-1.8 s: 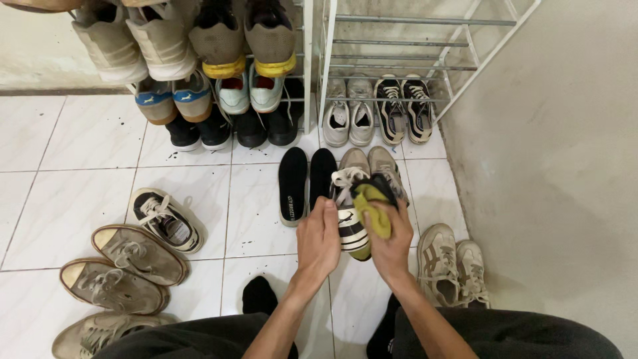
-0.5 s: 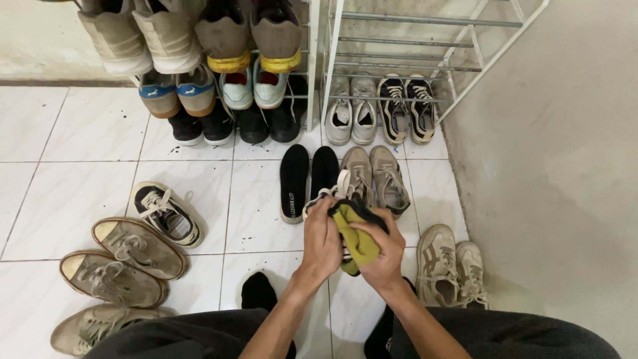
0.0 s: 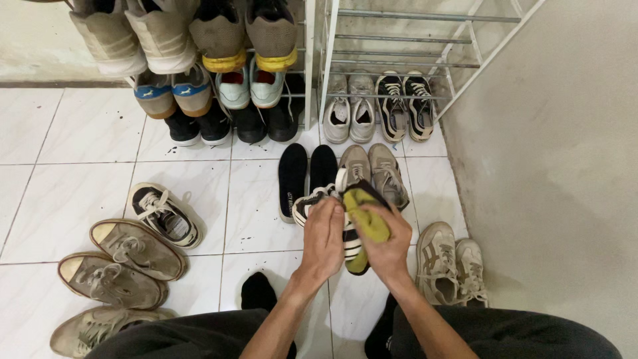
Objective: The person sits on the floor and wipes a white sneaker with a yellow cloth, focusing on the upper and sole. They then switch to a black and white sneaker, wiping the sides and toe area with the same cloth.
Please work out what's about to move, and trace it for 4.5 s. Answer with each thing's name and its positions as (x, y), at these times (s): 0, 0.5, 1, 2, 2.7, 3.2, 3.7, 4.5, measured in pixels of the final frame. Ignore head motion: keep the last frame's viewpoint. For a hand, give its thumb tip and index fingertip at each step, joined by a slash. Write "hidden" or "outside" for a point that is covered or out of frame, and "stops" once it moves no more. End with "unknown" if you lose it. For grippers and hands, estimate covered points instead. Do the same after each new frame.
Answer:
black and white lace-up sneaker: (337, 213) (345, 219) (341, 218) (341, 221) (354, 230) (354, 232) (306, 228) (303, 219)
yellow cloth with dark backing: (366, 217) (370, 215) (362, 225) (363, 219) (373, 227) (393, 220) (380, 213) (381, 208)
left hand: (338, 209)/(341, 215) (341, 211)/(344, 219) (331, 209)/(337, 214) (334, 210)/(337, 218) (345, 212)/(347, 216) (351, 216)/(349, 221) (354, 222)/(353, 220) (351, 224)/(352, 217)
right hand: (355, 219)/(361, 206) (360, 209)/(366, 205) (353, 229)/(359, 219) (352, 208)/(353, 206) (360, 209)/(357, 206) (384, 199)/(382, 199) (369, 201)/(374, 203) (374, 193)/(379, 189)

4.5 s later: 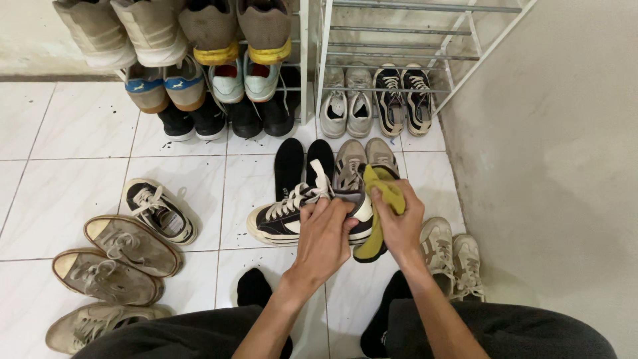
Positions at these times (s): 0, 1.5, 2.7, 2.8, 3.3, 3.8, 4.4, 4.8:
black and white lace-up sneaker: (301, 215) (308, 220) (316, 220) (314, 222) (318, 223) (325, 210) stops
yellow cloth with dark backing: (380, 204) (377, 216) (377, 214) (377, 217) (373, 212) (375, 219) (368, 221) (372, 217)
left hand: (350, 221)/(351, 214) (347, 217)/(350, 208) (349, 219)/(352, 211) (347, 213)/(349, 207) (352, 205)/(353, 206) (354, 215)/(355, 207) (344, 204)/(349, 199) (348, 202)/(353, 197)
right hand: (373, 189)/(378, 185) (371, 194)/(368, 191) (370, 195)/(371, 193) (373, 193)/(371, 190) (371, 196)/(377, 184) (372, 209)/(378, 196) (371, 202)/(372, 189) (361, 220)/(383, 177)

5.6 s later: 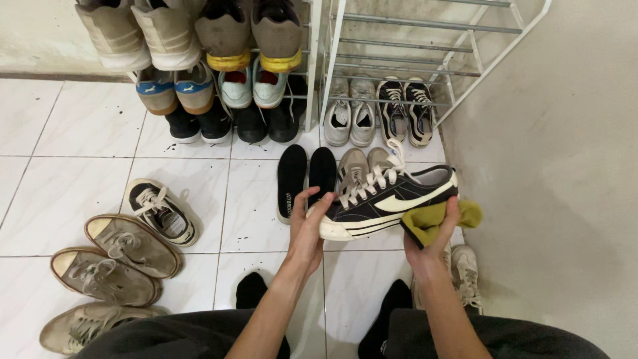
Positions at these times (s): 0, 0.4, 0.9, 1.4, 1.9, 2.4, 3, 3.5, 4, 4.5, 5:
black and white lace-up sneaker: (387, 202) (388, 200) (373, 180) (377, 193) (377, 189) (378, 193) (372, 197) (366, 204) (362, 203) (360, 192) (361, 188)
yellow cloth with dark backing: (437, 218) (440, 211) (341, 235) (345, 236) (343, 237) (370, 219) (386, 214) (423, 201) (402, 207) (380, 216) (368, 225)
left hand: (329, 197)/(324, 188) (330, 203)/(343, 216) (317, 203)/(322, 194) (322, 206)/(324, 195) (317, 210)/(324, 199) (317, 212)/(331, 210) (318, 215)/(333, 214) (315, 212)/(330, 212) (319, 211)/(325, 202) (324, 209)/(318, 184) (335, 211)/(319, 179)
right hand: (456, 198)/(435, 188) (451, 197)/(462, 189) (327, 255)/(328, 241) (333, 253)/(339, 239) (328, 253)/(336, 237) (347, 236)/(356, 222) (363, 229)/(371, 216) (404, 208)/(415, 188) (383, 220)/(391, 204) (373, 229)/(380, 217) (361, 235)/(368, 225)

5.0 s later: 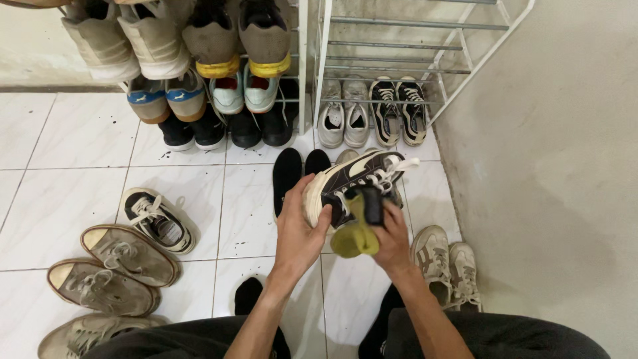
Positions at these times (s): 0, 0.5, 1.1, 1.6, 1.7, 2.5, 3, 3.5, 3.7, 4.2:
black and white lace-up sneaker: (351, 184) (339, 209) (333, 228) (329, 252) (327, 251) (322, 242) (323, 253) (322, 254) (301, 265) (299, 264)
yellow cloth with dark backing: (360, 221) (385, 211) (365, 222) (364, 235) (363, 234) (350, 227) (359, 228) (356, 227) (361, 234) (360, 232)
left hand: (326, 209)/(308, 177) (337, 211)/(308, 181) (352, 225)/(325, 195) (349, 217)/(319, 191) (343, 208)/(321, 192) (299, 197)/(320, 213) (305, 203)/(323, 223) (304, 204)/(321, 219) (328, 214)/(337, 224) (327, 211)/(335, 226)
right hand: (354, 232)/(360, 222) (389, 199)/(390, 180) (361, 224)/(357, 200) (345, 232)/(353, 205) (345, 229)/(354, 203) (345, 234)/(357, 206) (347, 240)/(364, 211) (339, 246)/(355, 214) (342, 228)/(359, 211) (342, 228)/(357, 209)

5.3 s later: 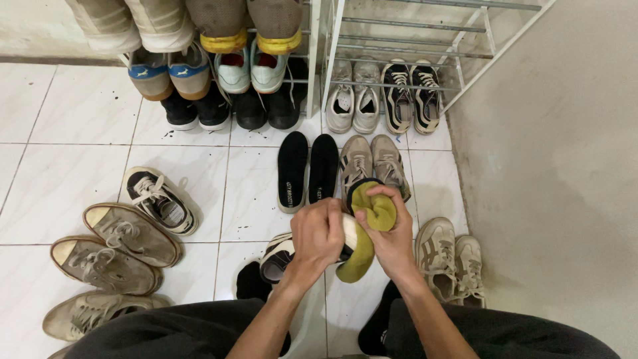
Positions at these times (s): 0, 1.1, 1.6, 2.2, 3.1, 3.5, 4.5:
black and white lace-up sneaker: (309, 249) (328, 244) stops
left hand: (334, 200)/(339, 217) (315, 194)/(328, 209) (314, 195)/(330, 208) (315, 196)/(329, 211) (308, 196)/(325, 209) (316, 195)/(331, 209) (314, 197)/(330, 208)
right hand: (356, 212)/(369, 196) (350, 225)/(359, 200) (352, 229)/(361, 201) (346, 227)/(358, 202) (348, 227)/(362, 201) (355, 215)/(367, 197) (351, 225)/(352, 203)

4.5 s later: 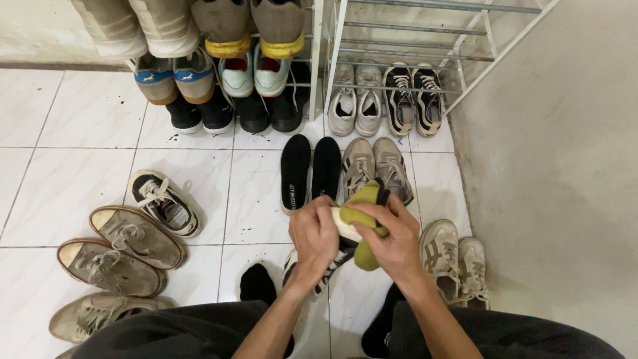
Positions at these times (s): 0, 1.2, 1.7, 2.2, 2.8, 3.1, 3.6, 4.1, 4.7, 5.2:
black and white lace-up sneaker: (337, 244) (324, 239) (340, 244) (335, 241) (322, 232) (366, 211) (403, 188) (353, 180) (363, 182) (359, 191)
yellow cloth with dark backing: (366, 217) (368, 221) (380, 214) (375, 212) (361, 220) (403, 216) (413, 224) (406, 192) (407, 216) (403, 204)
left hand: (320, 197)/(335, 208) (274, 189)/(296, 196) (310, 194)/(333, 208) (296, 193)/(320, 198) (270, 189)/(292, 180) (313, 172)/(322, 162) (398, 240)/(368, 184) (345, 205)/(316, 183) (362, 224)/(349, 203) (361, 229)/(349, 205)
right hand: (356, 225)/(357, 203) (352, 237)/(357, 221) (371, 225)/(373, 208) (353, 228)/(360, 215) (336, 239)/(356, 208) (389, 200)/(400, 190) (433, 194)/(437, 193) (421, 186)/(446, 154) (410, 190)/(422, 171) (383, 201)/(394, 184)

